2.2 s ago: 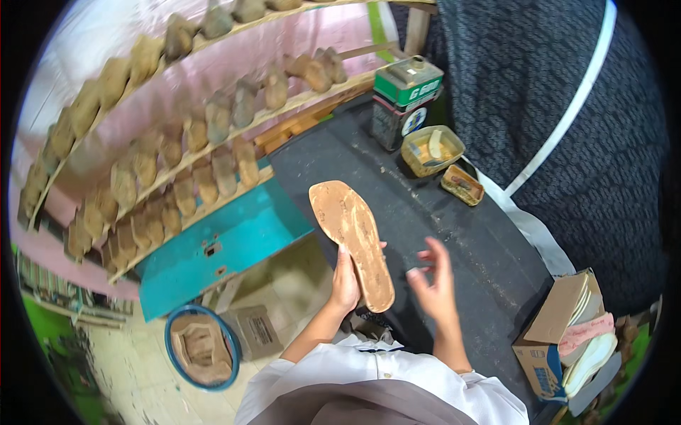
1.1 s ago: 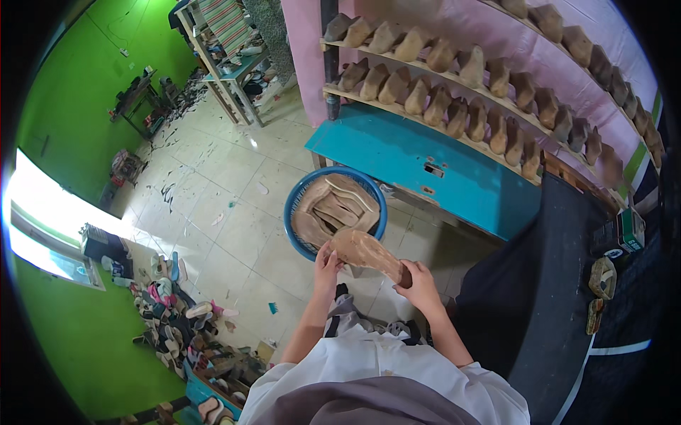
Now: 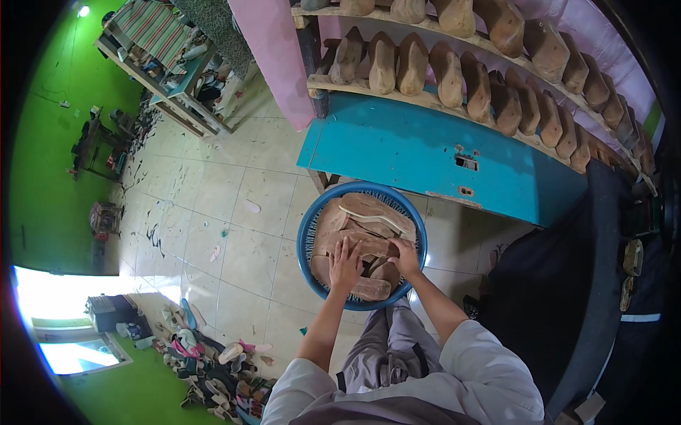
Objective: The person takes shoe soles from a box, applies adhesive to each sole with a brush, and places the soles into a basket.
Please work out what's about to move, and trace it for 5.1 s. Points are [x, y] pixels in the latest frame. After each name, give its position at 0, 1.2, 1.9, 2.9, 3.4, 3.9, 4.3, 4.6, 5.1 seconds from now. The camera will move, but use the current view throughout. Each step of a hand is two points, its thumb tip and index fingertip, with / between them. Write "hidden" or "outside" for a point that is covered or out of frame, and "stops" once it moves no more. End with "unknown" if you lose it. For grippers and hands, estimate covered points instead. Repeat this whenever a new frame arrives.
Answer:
tan shoe sole with glue streaks: [364, 245] [386, 256] hidden hidden hidden hidden hidden hidden hidden
left hand: [358, 261]/[360, 242] [401, 287]/[400, 263] [569, 360]/[577, 355] [575, 413]/[578, 413] [564, 420]/[568, 420] [566, 416]/[570, 417] [570, 407]/[573, 408] [575, 402]/[580, 400] [622, 304]/[618, 307]
right hand: [389, 261]/[391, 240] [437, 294]/[449, 276] [559, 390]/[563, 392] unknown

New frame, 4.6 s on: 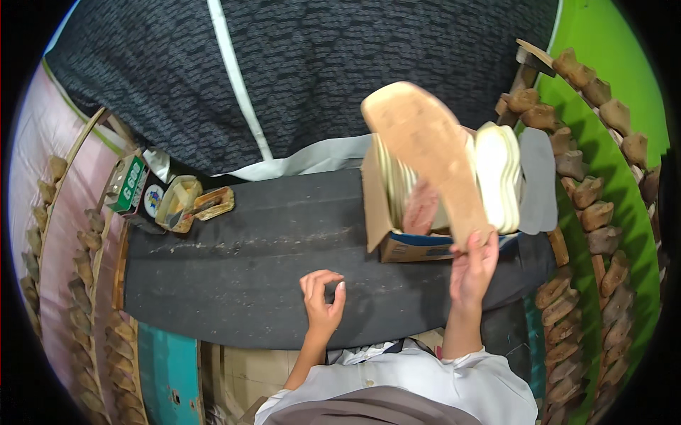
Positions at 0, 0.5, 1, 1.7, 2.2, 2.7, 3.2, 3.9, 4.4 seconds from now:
tan shoe sole with white back: [436, 159] [196, 272] [187, 267] [184, 267] [184, 268] [188, 269] [187, 270] [179, 270] [190, 271]
glue brush with dark red handle: [210, 204] [210, 204] [210, 204] [209, 215] [207, 214] [171, 265] [172, 265] [175, 251] [174, 273]
left hand: [343, 286]/[338, 277] [192, 272]/[207, 257] [179, 270]/[206, 263] [178, 272]/[208, 267] [177, 272]/[208, 266] [180, 275]/[202, 259] [179, 275]/[202, 259] stops
right hand: [479, 232]/[479, 223] [253, 300]/[248, 292] [211, 246]/[213, 235] [219, 226]/[206, 219] [213, 229]/[202, 219] [184, 277]/[167, 270] [187, 280]/[168, 272] [187, 271]/[172, 262] [191, 285]/[174, 281]

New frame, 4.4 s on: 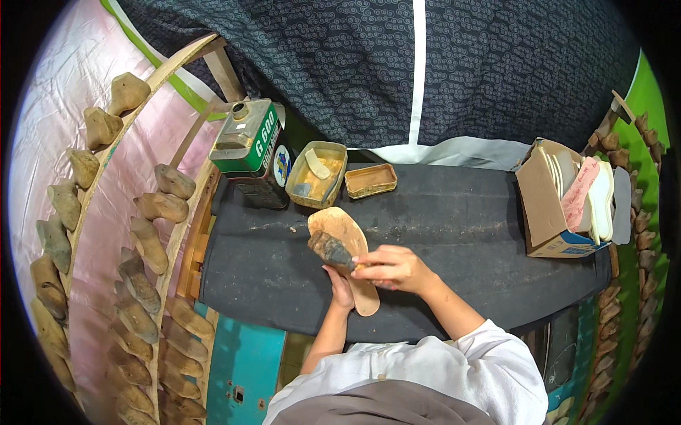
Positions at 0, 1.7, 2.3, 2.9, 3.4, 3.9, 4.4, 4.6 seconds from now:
glue brush with dark red handle: [352, 263] [354, 250] [370, 255] [395, 244] [369, 290] [389, 254] [377, 280] [392, 260]
left hand: [311, 268]/[346, 248] [323, 269]/[353, 248] [316, 265]/[347, 246] [318, 271]/[368, 253] [321, 272]/[357, 248] [324, 266]/[354, 242] [320, 267]/[360, 245] [316, 269]/[350, 246]
right hand: [375, 277]/[359, 274] [368, 279]/[359, 270] [383, 283]/[374, 276] [402, 280]/[396, 271] [394, 304]/[383, 300] [399, 295]/[390, 283] [399, 298]/[390, 291] [402, 289]/[397, 282]

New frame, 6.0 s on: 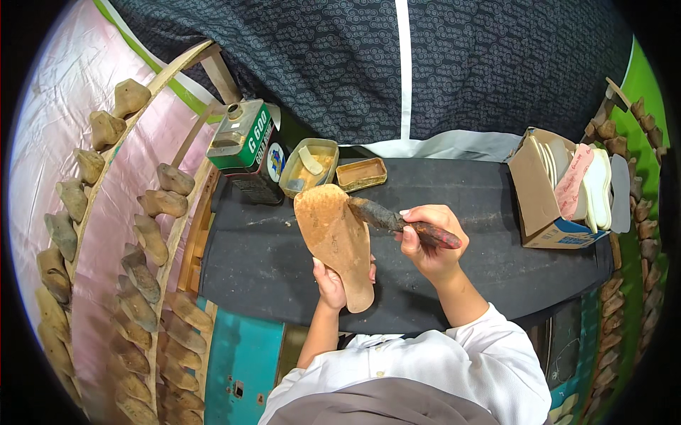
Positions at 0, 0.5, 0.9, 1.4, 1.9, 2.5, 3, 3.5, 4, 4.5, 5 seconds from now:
tan shoe sole with white back: [337, 243] [329, 244] [333, 246] [337, 246] [335, 247] [319, 241] [318, 243] [314, 240] [314, 237] stops
glue brush with dark red handle: [401, 223] [401, 229] [393, 228] [395, 225] [397, 229] [390, 248] [379, 254] [382, 261] [390, 250] [388, 260] [388, 272]
left hand: [310, 256]/[356, 240] [300, 255]/[348, 237] [304, 255]/[352, 240] [308, 257]/[356, 243] [306, 257]/[355, 244] [292, 258]/[337, 234] [288, 258]/[321, 228] [284, 258]/[306, 230] [285, 254]/[307, 226] [288, 250]/[321, 224] [293, 248]/[330, 225]
right hand: [399, 228]/[410, 214] [395, 231]/[405, 221] [389, 235]/[401, 223] [395, 232]/[402, 222] [395, 236]/[403, 224] [393, 250]/[397, 242] [380, 255]/[383, 247] [382, 261]/[384, 254] [388, 257]/[391, 246] [389, 260]/[393, 253] [386, 271]/[390, 264]

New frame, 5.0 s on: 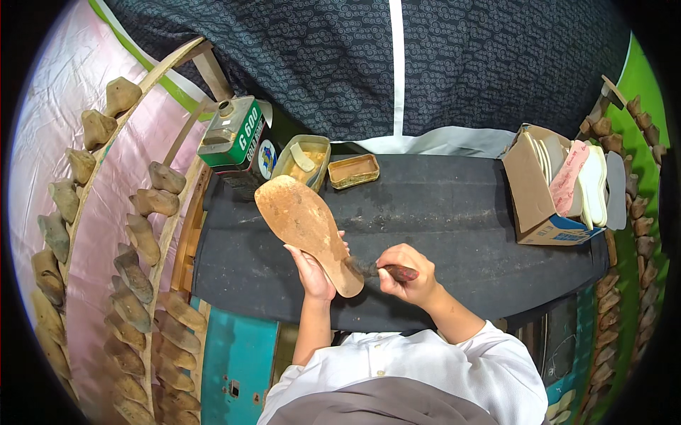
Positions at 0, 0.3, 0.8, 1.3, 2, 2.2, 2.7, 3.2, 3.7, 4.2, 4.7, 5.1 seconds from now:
tan shoe sole with white back: [310, 233] [319, 231] [348, 231] [354, 233] [352, 235] [359, 234] [354, 228] [326, 218] [317, 216] [316, 218] [317, 222] [317, 224]
glue brush with dark red handle: [380, 270] [388, 254] [402, 242] [411, 245] [387, 290] [401, 227] [389, 241] [389, 264] [389, 260] [393, 264] [399, 269] [393, 275]
left hand: [283, 246]/[321, 223] [286, 245]/[320, 219] [313, 240]/[353, 223] [322, 243]/[366, 231] [320, 243]/[367, 233] [324, 242]/[371, 230] [321, 235]/[355, 219] [299, 233]/[340, 210] [294, 237]/[329, 206] [293, 241]/[324, 208] unknown
right hand: [378, 269]/[382, 262] [390, 258]/[393, 253] [401, 253]/[408, 244] [402, 259]/[412, 245] [385, 295]/[388, 285] [398, 256]/[402, 242] [395, 271]/[390, 260] [394, 283]/[397, 267] [386, 266]/[393, 253] [390, 270]/[399, 258] [390, 274]/[398, 260] [392, 274]/[398, 264]

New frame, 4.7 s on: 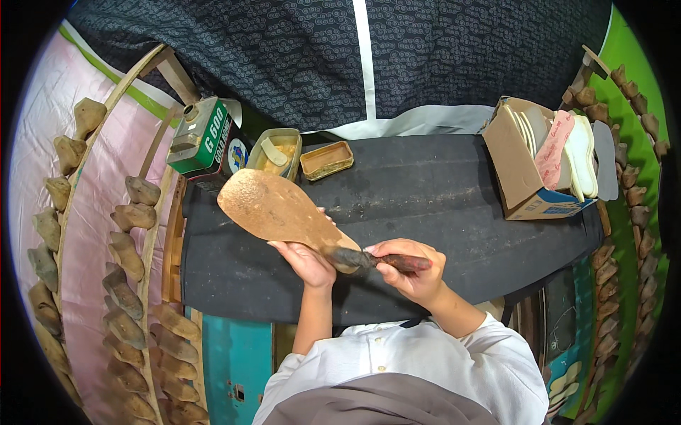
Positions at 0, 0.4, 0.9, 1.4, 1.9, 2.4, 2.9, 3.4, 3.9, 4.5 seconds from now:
tan shoe sole with white back: [289, 218] [290, 220] [287, 218] [289, 220] [286, 220] [288, 224] [291, 225] [282, 228] [274, 229] [261, 236]
glue brush with dark red handle: [376, 260] [371, 266] [373, 278] [392, 261] [370, 276] [377, 277] [384, 266] [376, 263] [384, 259] [383, 265]
right hand: [367, 266]/[374, 251] [371, 266]/[376, 255] [375, 278]/[379, 273] [389, 264]/[394, 258] [371, 279]/[375, 274] [375, 274]/[382, 266] [381, 271]/[387, 262] [374, 266]/[380, 260] [378, 264]/[385, 255] [382, 269]/[388, 258]

